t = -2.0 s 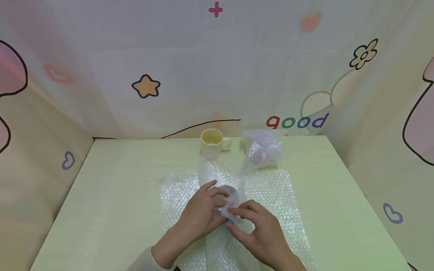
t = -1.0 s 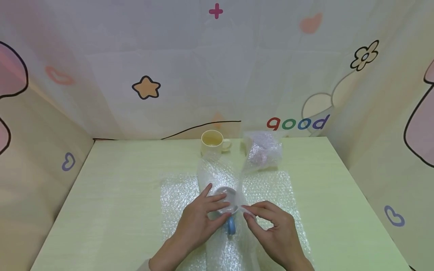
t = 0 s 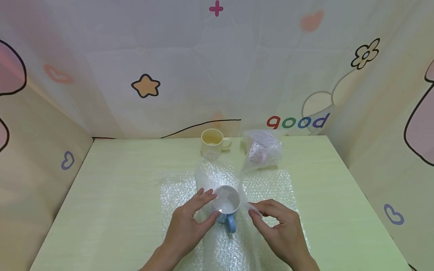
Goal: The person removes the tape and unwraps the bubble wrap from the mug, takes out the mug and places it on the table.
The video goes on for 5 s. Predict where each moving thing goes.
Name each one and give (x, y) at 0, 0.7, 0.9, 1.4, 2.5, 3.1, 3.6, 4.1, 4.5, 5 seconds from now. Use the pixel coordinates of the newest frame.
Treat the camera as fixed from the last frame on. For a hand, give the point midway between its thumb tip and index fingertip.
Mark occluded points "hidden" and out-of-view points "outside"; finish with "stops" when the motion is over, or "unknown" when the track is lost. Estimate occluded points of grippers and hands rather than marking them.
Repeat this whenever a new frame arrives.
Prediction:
left hand: (220, 200) (209, 198) (207, 197) (197, 193) (186, 198) (184, 196) (180, 196) (174, 196) (171, 197) (169, 196)
right hand: (249, 205) (251, 205) (252, 204) (259, 202) (267, 201) (273, 201) (276, 200) (281, 198) (285, 199) (288, 198)

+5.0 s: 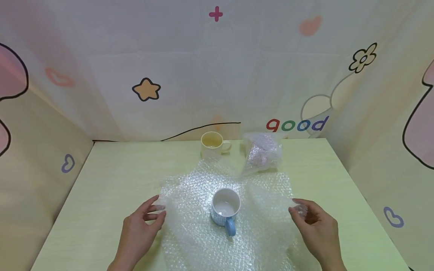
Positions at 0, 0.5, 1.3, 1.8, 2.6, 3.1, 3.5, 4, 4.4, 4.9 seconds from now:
left hand: (169, 199) (167, 199) (167, 207) (166, 209) (165, 212) (163, 213) (163, 213) (163, 214) (164, 213) (171, 207)
right hand: (288, 201) (290, 201) (292, 202) (293, 205) (293, 208) (293, 209) (293, 209) (293, 209) (293, 208) (286, 206)

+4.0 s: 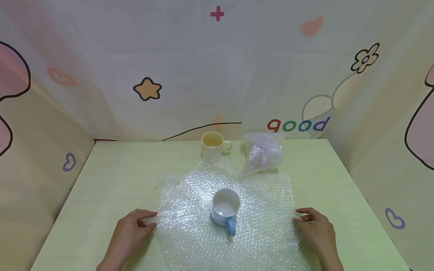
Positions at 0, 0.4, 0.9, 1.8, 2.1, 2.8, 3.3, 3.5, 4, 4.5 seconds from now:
left hand: (163, 214) (164, 213) (171, 206) (183, 214) (183, 216) (183, 219) stops
right hand: (294, 210) (293, 208) (287, 207) (275, 214) (275, 216) stops

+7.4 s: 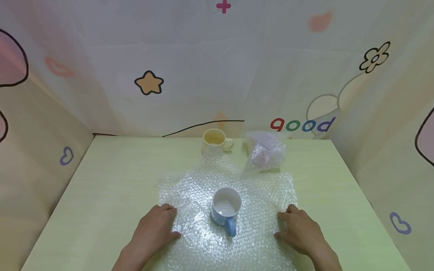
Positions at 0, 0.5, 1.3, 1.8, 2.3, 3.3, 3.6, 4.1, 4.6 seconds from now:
left hand: (182, 221) (182, 218) (183, 210) (194, 204) (210, 203) (225, 203) stops
right hand: (274, 220) (275, 218) (277, 213) (267, 211) (251, 209) (234, 205) (233, 204) (232, 204) (231, 201)

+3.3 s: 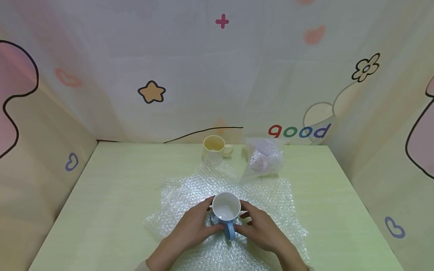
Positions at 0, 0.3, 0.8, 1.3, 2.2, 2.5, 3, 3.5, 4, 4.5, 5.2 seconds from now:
blue mug with white interior: (226, 212) (226, 211) (226, 211) (225, 209) (218, 206) (214, 205) (205, 203) (193, 200) (184, 196) (174, 193) (161, 186)
left hand: (224, 207) (225, 207) (226, 207) (225, 205) (220, 202) (217, 200) (208, 198) (197, 196) (189, 193) (180, 190) (164, 183)
right hand: (233, 209) (232, 208) (232, 208) (230, 205) (224, 203) (220, 202) (212, 201) (201, 199) (193, 195) (185, 191) (173, 183)

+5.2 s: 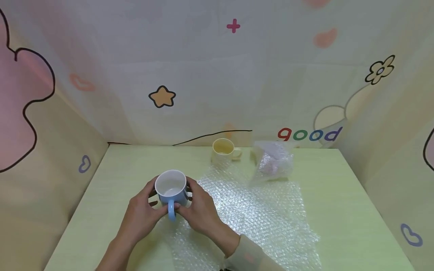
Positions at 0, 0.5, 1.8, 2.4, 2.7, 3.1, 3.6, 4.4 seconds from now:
blue mug with white interior: (172, 189) (166, 182) (170, 163) (176, 157) (176, 155) (178, 155) (179, 153) (179, 151)
left hand: (175, 186) (170, 180) (175, 162) (180, 155) (180, 155) (182, 153) (182, 151) (179, 151)
right hand: (183, 186) (178, 181) (180, 164) (185, 158) (185, 156) stops

